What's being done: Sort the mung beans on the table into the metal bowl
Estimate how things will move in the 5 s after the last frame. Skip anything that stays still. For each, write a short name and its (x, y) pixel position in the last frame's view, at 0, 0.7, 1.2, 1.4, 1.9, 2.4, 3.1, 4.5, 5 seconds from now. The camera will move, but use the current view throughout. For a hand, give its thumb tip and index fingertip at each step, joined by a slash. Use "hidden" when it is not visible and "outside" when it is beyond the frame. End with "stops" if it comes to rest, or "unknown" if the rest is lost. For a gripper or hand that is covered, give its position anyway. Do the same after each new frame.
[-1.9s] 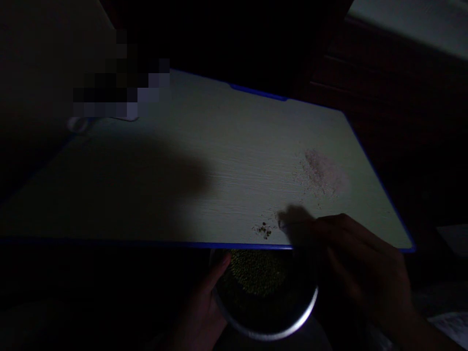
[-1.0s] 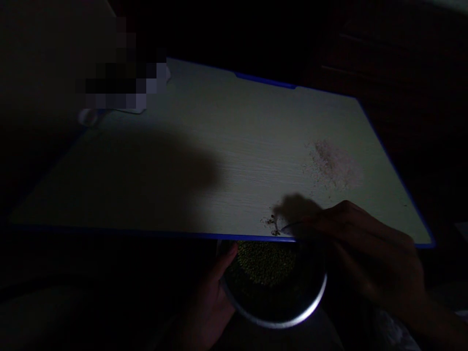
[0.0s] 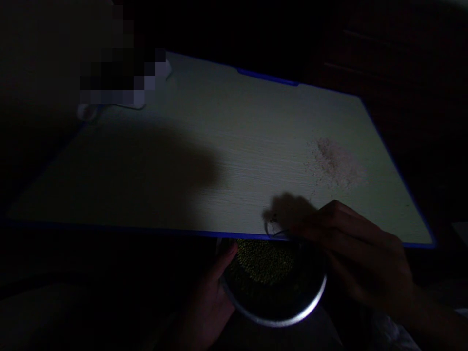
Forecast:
small thin metal spoon: (288, 230) (293, 203) (290, 209) (292, 216) (295, 216) (296, 226) (297, 207) (289, 207) (294, 224)
small cluster of loose mung beans: (274, 219) (272, 218) (273, 223) (276, 227) (276, 228) (275, 228) (269, 222) (269, 222) (278, 232)
left hand: (238, 253)/(237, 247) (235, 247)/(243, 239) unknown
right hand: (315, 247)/(294, 233) (319, 219)/(301, 213) (314, 224)/(296, 218) (317, 229)/(300, 226) (322, 231)/(304, 223) (323, 240)/(303, 230) (326, 226)/(311, 214) (315, 220)/(295, 214) (322, 235)/(301, 228)

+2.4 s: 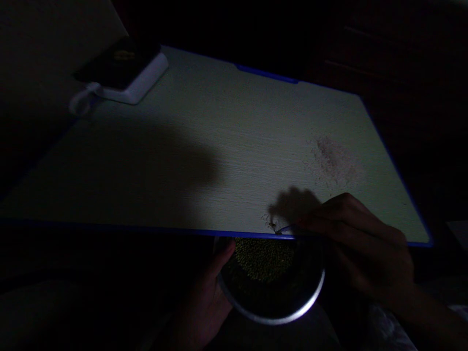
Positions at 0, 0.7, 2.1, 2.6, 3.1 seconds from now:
small thin metal spoon: (295, 225) (297, 206) (288, 206) (293, 223) (291, 228)
left hand: (231, 245)/(237, 240) (237, 253)/(237, 241) (232, 254)/(237, 243) (235, 274)/(225, 252) (232, 243)/(236, 238)
right hand: (321, 239)/(302, 229) (325, 225)/(310, 213) (314, 219)/(294, 213) (321, 234)/(300, 227) (322, 246)/(304, 235)

